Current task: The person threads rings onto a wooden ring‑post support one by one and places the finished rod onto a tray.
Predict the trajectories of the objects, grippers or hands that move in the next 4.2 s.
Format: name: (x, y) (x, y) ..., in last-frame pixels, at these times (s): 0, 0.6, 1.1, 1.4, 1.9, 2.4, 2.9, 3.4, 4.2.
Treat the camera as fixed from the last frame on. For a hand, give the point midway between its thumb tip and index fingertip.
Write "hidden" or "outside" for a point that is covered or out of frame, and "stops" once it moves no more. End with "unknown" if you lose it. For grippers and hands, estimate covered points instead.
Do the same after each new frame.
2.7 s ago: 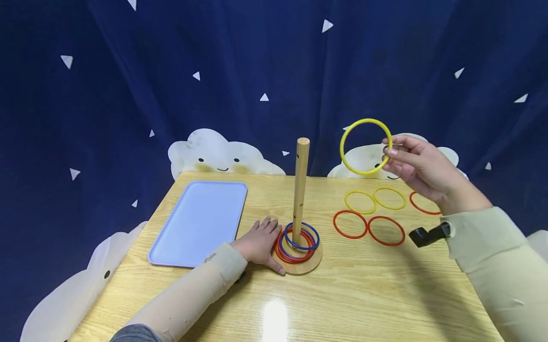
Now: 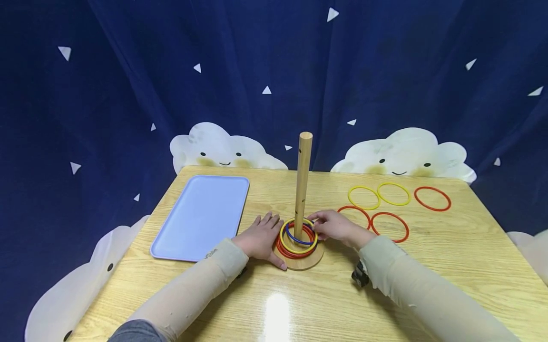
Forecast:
red plastic ring: (390, 227) (390, 227) (390, 227) (390, 227) (390, 227) (390, 227) (390, 227) (389, 229) (374, 192)
right hand: (313, 225) (332, 212) (366, 203) (386, 205) (410, 211) (422, 218) (410, 218) (407, 224) (391, 190)

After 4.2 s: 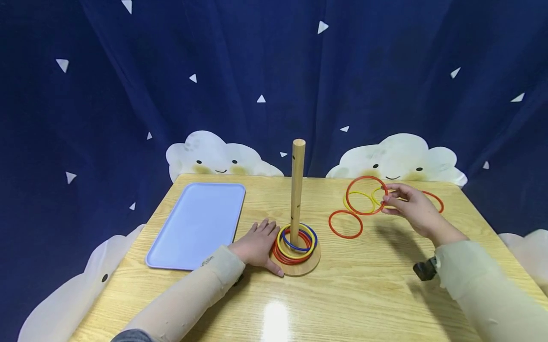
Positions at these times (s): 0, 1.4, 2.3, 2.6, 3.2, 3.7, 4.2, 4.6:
red plastic ring: (367, 196) (308, 148) (300, 203) (301, 213) (299, 233) stops
right hand: (384, 194) (332, 144) (317, 195) (317, 205) (313, 222) (318, 221) (350, 203) (365, 208)

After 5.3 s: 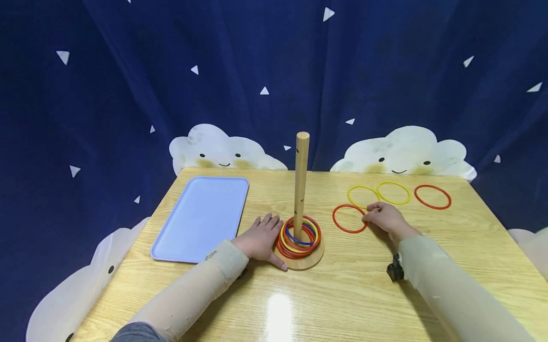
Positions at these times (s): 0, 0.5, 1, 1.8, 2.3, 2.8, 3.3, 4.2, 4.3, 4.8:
red plastic ring: (350, 219) (353, 224) (345, 203) (326, 128) (304, 168) (300, 205) (301, 225) (301, 230) stops
right hand: (366, 213) (367, 215) (359, 195) (343, 130) (325, 161) (316, 194) (316, 214) stops

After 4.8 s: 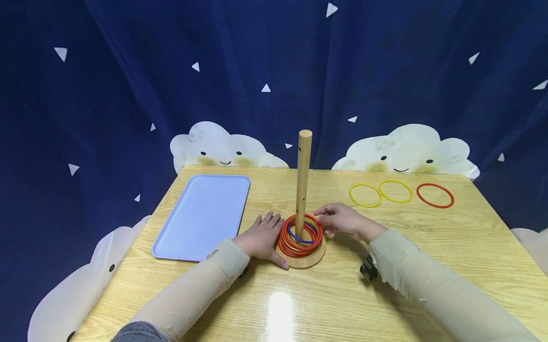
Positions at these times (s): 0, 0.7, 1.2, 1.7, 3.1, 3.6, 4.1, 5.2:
red plastic ring: (435, 196) (435, 196) (435, 196) (435, 196) hidden hidden hidden (344, 131)
right hand: (319, 216) (357, 189) (396, 175) (448, 174) unknown

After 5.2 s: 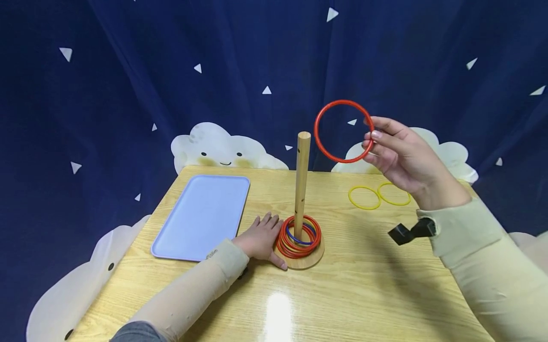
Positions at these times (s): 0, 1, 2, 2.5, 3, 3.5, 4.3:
red plastic ring: (344, 131) (300, 191) (304, 225) (302, 228) (300, 240) stops
right hand: (371, 128) (318, 183) (317, 215) (316, 217) (316, 217) (342, 192) (396, 173)

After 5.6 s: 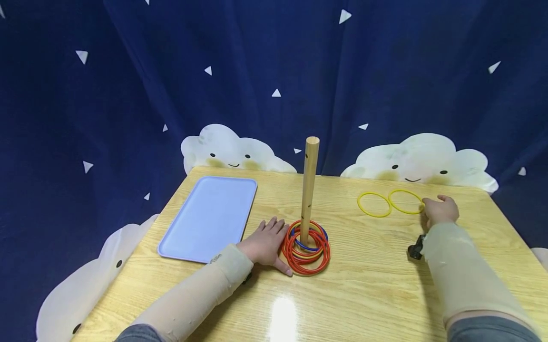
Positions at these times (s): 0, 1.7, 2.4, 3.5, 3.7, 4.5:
yellow plastic ring: (406, 201) (407, 193) (358, 154) (312, 160) (311, 174) (309, 219)
right hand: (435, 196) (426, 193) (382, 149) (336, 152) (332, 165) (326, 207)

